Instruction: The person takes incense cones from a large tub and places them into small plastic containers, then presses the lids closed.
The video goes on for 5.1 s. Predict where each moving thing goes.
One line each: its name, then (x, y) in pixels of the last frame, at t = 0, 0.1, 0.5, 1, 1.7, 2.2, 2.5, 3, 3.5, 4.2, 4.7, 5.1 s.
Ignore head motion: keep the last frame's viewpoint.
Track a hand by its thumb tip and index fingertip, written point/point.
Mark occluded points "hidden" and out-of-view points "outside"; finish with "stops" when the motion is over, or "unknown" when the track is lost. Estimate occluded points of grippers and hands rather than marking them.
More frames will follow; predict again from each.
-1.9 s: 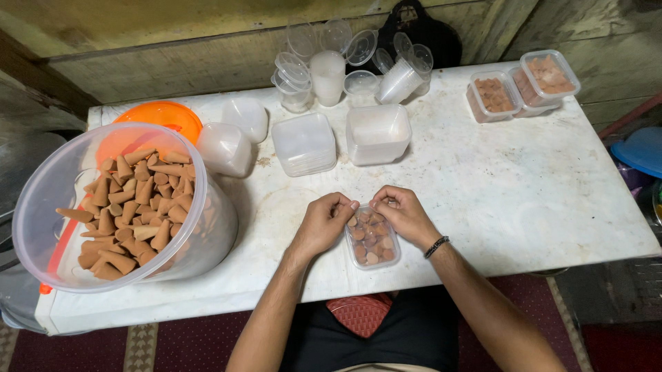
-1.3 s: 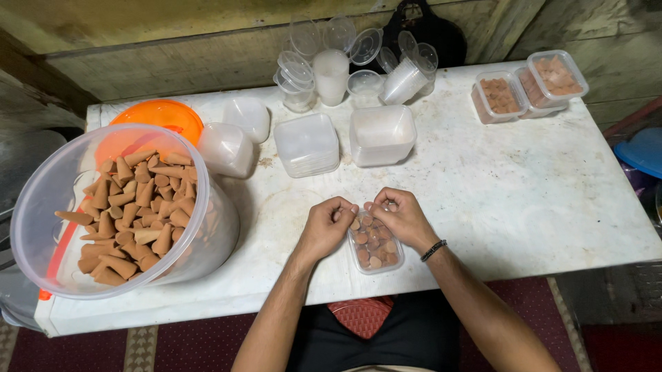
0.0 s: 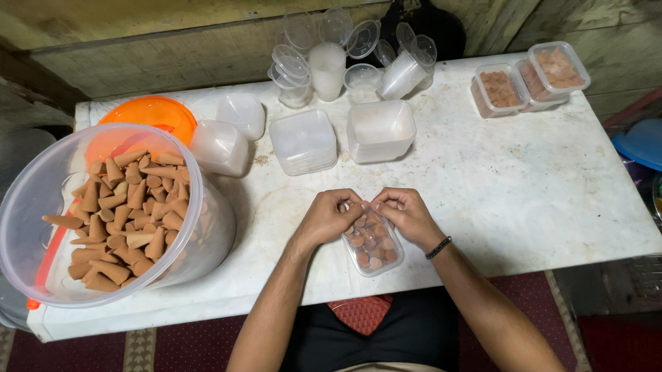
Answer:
lidded clear plastic container of incense cones: (372, 244) (373, 243) (372, 244) (372, 244) (366, 247) stops
left hand: (361, 209)/(366, 211) (357, 209)/(362, 211) (356, 210)/(360, 212) (358, 212)/(362, 213) (348, 219)/(351, 226) (351, 221)/(351, 228) (338, 225)/(339, 233) (352, 223)/(350, 230) (340, 230)/(344, 237) (357, 216)/(361, 217) (351, 213)/(356, 216) (361, 215)/(361, 223)
right hand: (375, 207)/(367, 208) (374, 207)/(366, 209) (372, 214)/(365, 215) (371, 215)/(366, 217) (368, 221)/(366, 224) stops

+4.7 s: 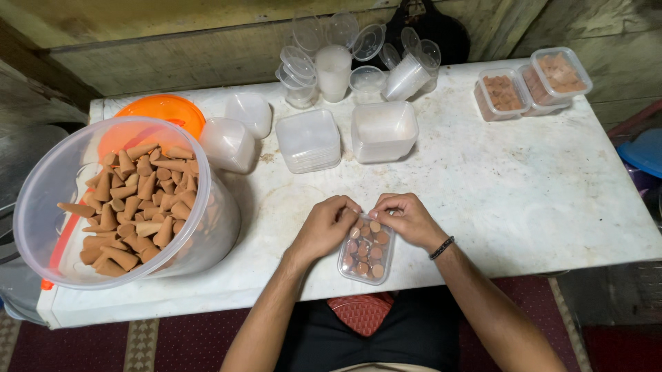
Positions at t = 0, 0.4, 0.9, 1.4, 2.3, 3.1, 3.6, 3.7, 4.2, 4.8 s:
left hand: (353, 210)/(358, 214) (363, 213)/(363, 221) (356, 212)/(355, 224) (360, 217)/(359, 228) (362, 214)/(363, 224) (346, 222)/(350, 222) (360, 215)/(362, 224) (356, 215)/(358, 227) (346, 218)/(347, 226) (355, 218)/(354, 227)

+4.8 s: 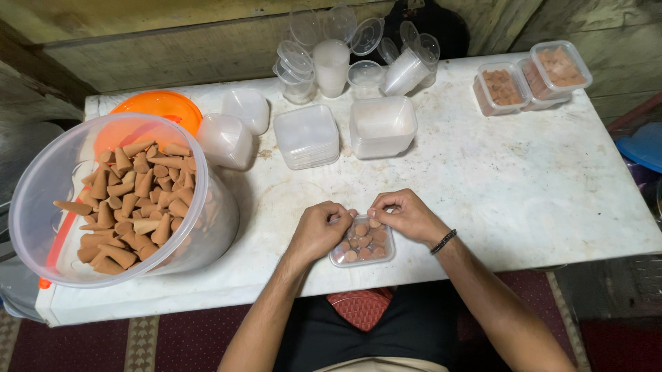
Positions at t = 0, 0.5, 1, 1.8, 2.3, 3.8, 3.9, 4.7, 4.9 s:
lidded clear plastic container of incense cones: (362, 241) (362, 242) (361, 241) (360, 242) (360, 234) (522, 107) (525, 94) (519, 79) (518, 80)
left hand: (353, 215)/(352, 224) (353, 213)/(354, 222) (350, 212)/(352, 221) (360, 272)/(346, 218) (351, 248)/(328, 202) (506, 140)/(480, 97) (508, 123)/(484, 83) (513, 101)/(485, 71) (513, 99)/(482, 74)
right hand: (375, 216)/(372, 222) (372, 217)/(371, 224) (370, 213)/(369, 220) (374, 216)/(370, 220) (390, 221)/(382, 220) (533, 137)/(541, 120) (538, 119)/(545, 103) (523, 105)/(527, 100) (521, 107)/(527, 99)

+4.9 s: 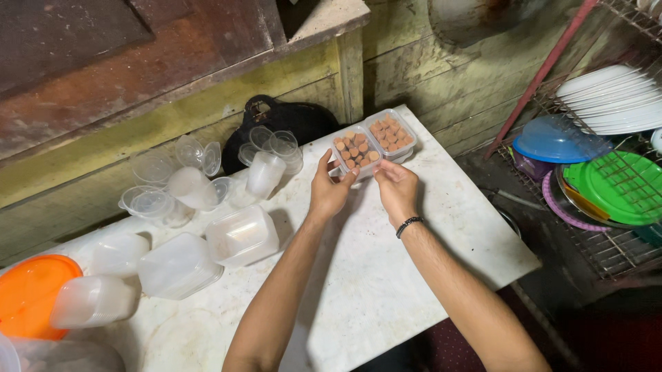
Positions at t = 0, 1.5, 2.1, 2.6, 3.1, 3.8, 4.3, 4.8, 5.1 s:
open clear rectangular plastic container: (242, 235) (242, 235) (242, 235) (242, 235) (242, 235) (232, 229) (229, 232) (206, 245) (244, 328)
left hand: (357, 171)/(330, 152) (351, 169)/(347, 166) (351, 171)/(346, 168) (335, 219)/(331, 205) (209, 286)/(189, 268) (231, 258)/(190, 213) (230, 260)/(179, 211) (226, 272)/(162, 223) (183, 328)/(155, 295)
right hand: (373, 170)/(379, 160) (382, 181)/(384, 159) (382, 185)/(383, 163) (367, 206)/(368, 185) (241, 260)/(235, 252) (241, 247)/(240, 248) (237, 248)/(237, 247) (211, 267)/(214, 271) (249, 355)/(251, 363)

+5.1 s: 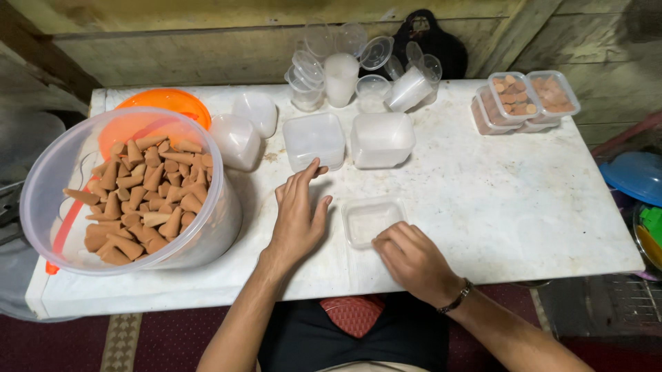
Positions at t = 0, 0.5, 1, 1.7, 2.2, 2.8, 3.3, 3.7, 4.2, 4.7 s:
open clear rectangular plastic container: (374, 222) (364, 235) stops
brown incense cone: hidden hidden hidden hidden hidden (204, 194) (361, 220) (350, 230) (344, 225) (343, 226)
left hand: (326, 200)/(317, 160) (312, 219)/(315, 211) (172, 229)/(167, 224) (133, 167)/(130, 159) (173, 200)/(169, 190) (172, 195)/(183, 183) (348, 223)/(353, 202) (335, 220)/(340, 213) stops
right hand: (379, 245)/(379, 252) (365, 262)/(367, 255) (266, 219)/(273, 220) (166, 131)/(146, 125) (175, 133)/(154, 121) (229, 196)/(224, 180) (369, 229)/(365, 214) (358, 230)/(351, 228) (355, 229)/(351, 227) (360, 230)/(362, 228)

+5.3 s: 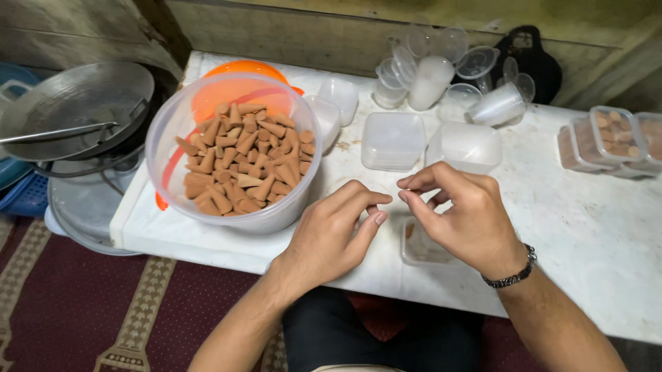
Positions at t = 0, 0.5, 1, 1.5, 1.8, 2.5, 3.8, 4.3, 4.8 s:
brown incense cone: hidden hidden hidden hidden hidden (455, 224) (417, 230) stops
left hand: (380, 212)/(389, 204) (262, 141)/(272, 134) (288, 151)/(280, 147) (275, 148)/(271, 142) (251, 130)/(247, 113) (431, 218)/(446, 178) (405, 219)/(412, 214) (404, 218)/(411, 205) (210, 154)/(219, 134)
right hand: (408, 193)/(410, 188) (313, 146)/(304, 143) (314, 144)/(303, 145) (313, 145)/(303, 144) (328, 151)/(318, 141) (457, 236)/(453, 218) (426, 238)/(425, 230) (431, 226)/(433, 216) (300, 148)/(293, 137)

